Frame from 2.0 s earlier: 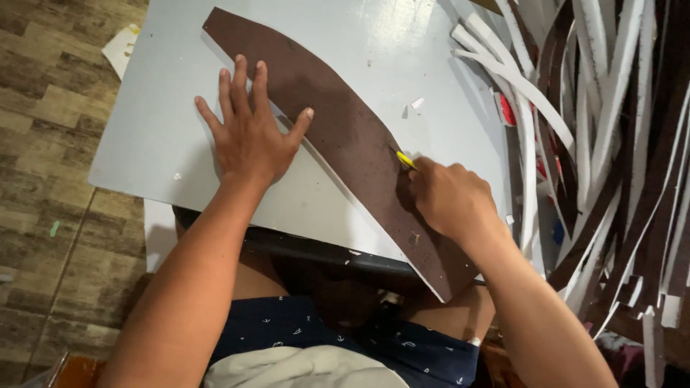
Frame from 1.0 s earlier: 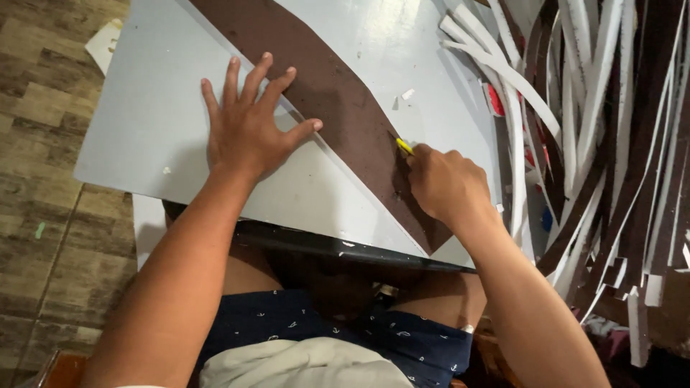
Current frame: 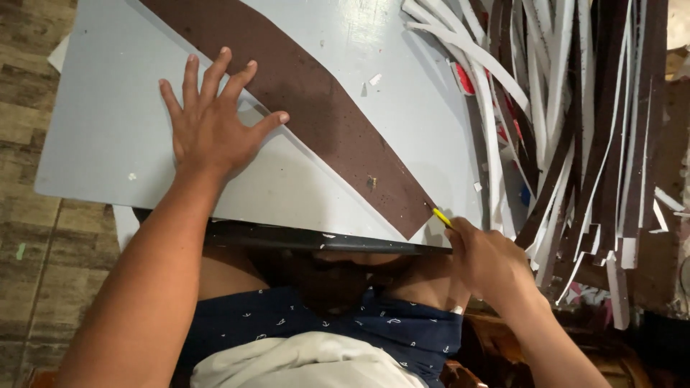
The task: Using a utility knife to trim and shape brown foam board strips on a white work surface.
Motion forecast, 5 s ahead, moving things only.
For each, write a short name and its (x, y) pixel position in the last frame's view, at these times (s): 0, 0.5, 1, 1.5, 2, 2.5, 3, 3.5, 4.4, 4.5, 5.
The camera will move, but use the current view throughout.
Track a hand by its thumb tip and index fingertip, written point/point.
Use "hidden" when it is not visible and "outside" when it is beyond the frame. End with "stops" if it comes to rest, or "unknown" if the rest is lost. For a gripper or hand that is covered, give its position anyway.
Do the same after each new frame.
brown foam board piece: (293, 82) (291, 85) (302, 112) (309, 127) (311, 149) (312, 146) (310, 146) (303, 141) (295, 109) (295, 107) (301, 110)
yellow utility knife: (443, 219) (467, 250) (458, 173) (380, 110) outside outside (588, 75) (410, 164) (426, 138) (417, 131) (396, 134)
thin brown foam strip: hidden (344, 94) (344, 94) (348, 122) outside outside hidden hidden hidden hidden hidden
left hand: (287, 119)/(249, 69) (286, 118)/(247, 67) (290, 129)/(268, 86) (294, 133)/(272, 96) (288, 136)/(276, 105) (286, 130)/(276, 100) (286, 129)/(274, 99) (277, 121)/(263, 81) (264, 108)/(236, 69) (269, 116)/(238, 73) (249, 99)/(218, 58)
right hand: (452, 234)/(456, 238) (479, 274)/(478, 265) (459, 181)/(441, 191) (360, 142)/(377, 138) outside (676, 24)/outside (598, 91)/(544, 110) (410, 175)/(406, 167) (429, 148)/(409, 149) (422, 140)/(402, 143) (403, 145)/(382, 147)

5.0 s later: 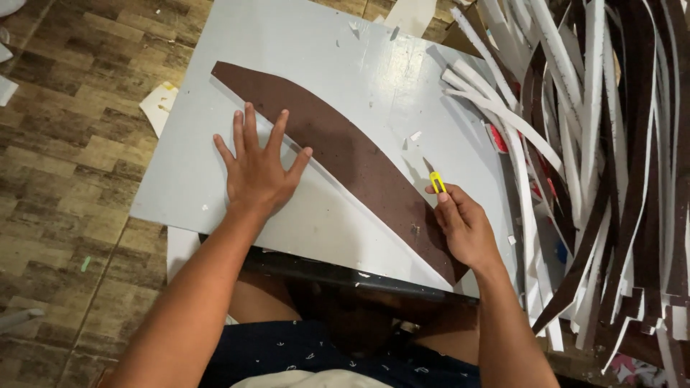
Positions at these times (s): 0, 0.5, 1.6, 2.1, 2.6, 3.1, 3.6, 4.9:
brown foam board piece: (350, 160) (346, 158) (323, 163) (320, 165) (323, 166) (332, 167) (340, 169) (351, 177)
yellow utility knife: (438, 184) (361, 121) (253, 80) (250, 76) (248, 78) (268, 84) (285, 90) (333, 120)
right hand: (445, 194)/(424, 195) (367, 138)/(360, 124) (271, 89)/(273, 92) (273, 94)/(274, 90) (279, 93)/(272, 87) (297, 99)/(295, 91) (313, 101)/(310, 95) (351, 134)/(358, 136)

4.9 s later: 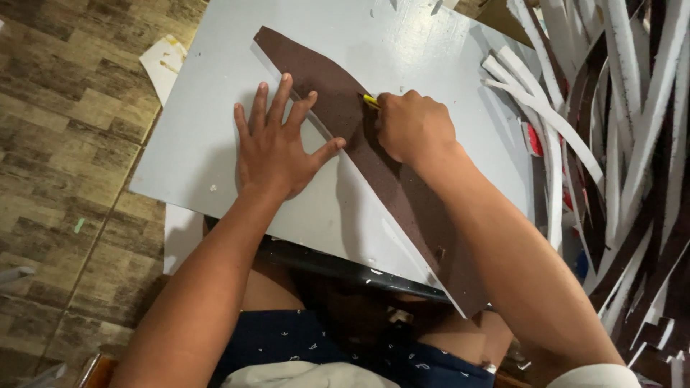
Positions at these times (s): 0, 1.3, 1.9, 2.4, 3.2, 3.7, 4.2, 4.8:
brown foam board piece: (384, 167) (381, 152) (367, 115) (372, 121) (376, 123) (375, 121) (372, 117) (374, 130)
yellow utility knife: (371, 101) (429, 172) (403, 135) (423, 167) (454, 235) (471, 277) (479, 300) (419, 98)
thin brown foam strip: hidden hidden hidden hidden hidden hidden (407, 133) (396, 116)
left hand: (340, 142)/(306, 95) (340, 139)/(307, 93) (350, 149)/(336, 102) (350, 148)/(335, 102) (353, 148)/(336, 101) (355, 147)/(337, 102) (349, 143)/(334, 98) (361, 159)/(348, 115)
right hand: (389, 120)/(396, 122) (443, 192)/(449, 191) (419, 160)/(423, 159) (439, 192)/(444, 193) (468, 258)/(468, 251) (481, 297)/(486, 288) (485, 326)/(488, 313) (394, 124)/(412, 123)

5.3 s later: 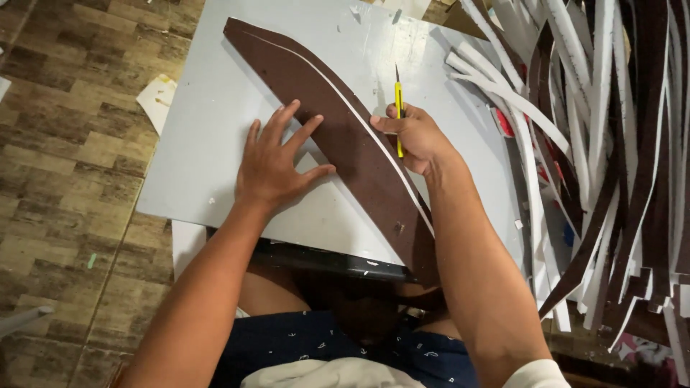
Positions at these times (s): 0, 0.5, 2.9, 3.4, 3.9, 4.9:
brown foam board piece: (347, 145) (348, 142) (363, 148) (364, 152) (422, 171) (325, 138)
yellow utility knife: (399, 106) (405, 114) hidden hidden (552, 13) (478, 137)
left hand: (336, 168)/(320, 121) (325, 149)/(298, 96) (355, 137)/(338, 98) (354, 145)/(344, 105) (402, 182)/(402, 139) (298, 112)/(266, 94)

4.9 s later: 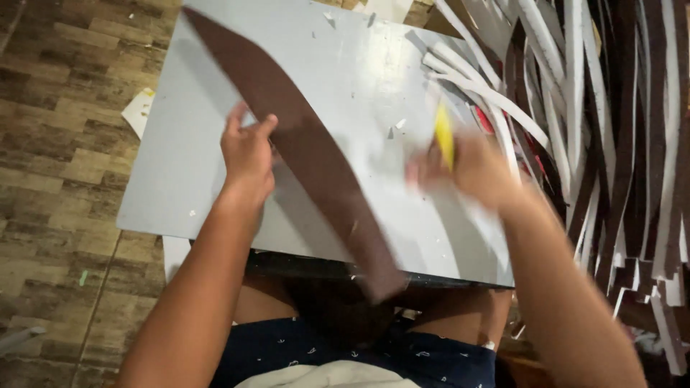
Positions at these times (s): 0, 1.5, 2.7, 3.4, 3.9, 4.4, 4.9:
brown foam board piece: (302, 140) (322, 151) (317, 154) (324, 144) (327, 143) (329, 140) (326, 132)
yellow utility knife: (444, 131) (249, 49) (232, 41) (255, 54) (283, 66) (312, 81) (335, 104)
left hand: (274, 115)/(243, 99) (307, 141)/(271, 96) (305, 141)/(265, 97) (304, 137)/(264, 96) stops
right hand: (420, 172)/(429, 166) (258, 59)/(258, 53) (257, 53)/(259, 58) (276, 66)/(281, 66) (306, 79)/(309, 76) (331, 97)/(338, 94) (345, 113)/(352, 120)

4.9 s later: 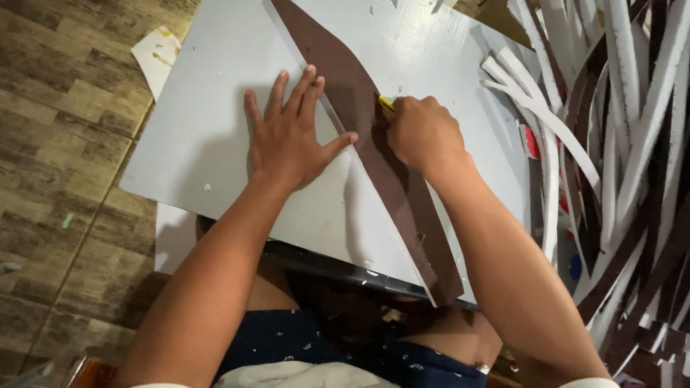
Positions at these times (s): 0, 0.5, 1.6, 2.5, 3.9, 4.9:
brown foam board piece: (372, 135) (376, 133) (382, 140) (370, 132) (377, 141) (372, 157)
yellow utility knife: (387, 105) (412, 151) (460, 270) (503, 261) (381, 17) hidden
thin brown foam strip: hidden hidden hidden (406, 139) (400, 120) hidden
left hand: (352, 136)/(313, 79) (353, 135)/(314, 79) (353, 132)/(314, 76) (350, 133)/(316, 74) (356, 149)/(337, 75) (352, 135)/(337, 88)
right hand: (397, 118)/(401, 125) (424, 170)/(428, 178) (468, 286)/(472, 283) (490, 276)/(495, 280) (360, 44)/(376, 38) unknown

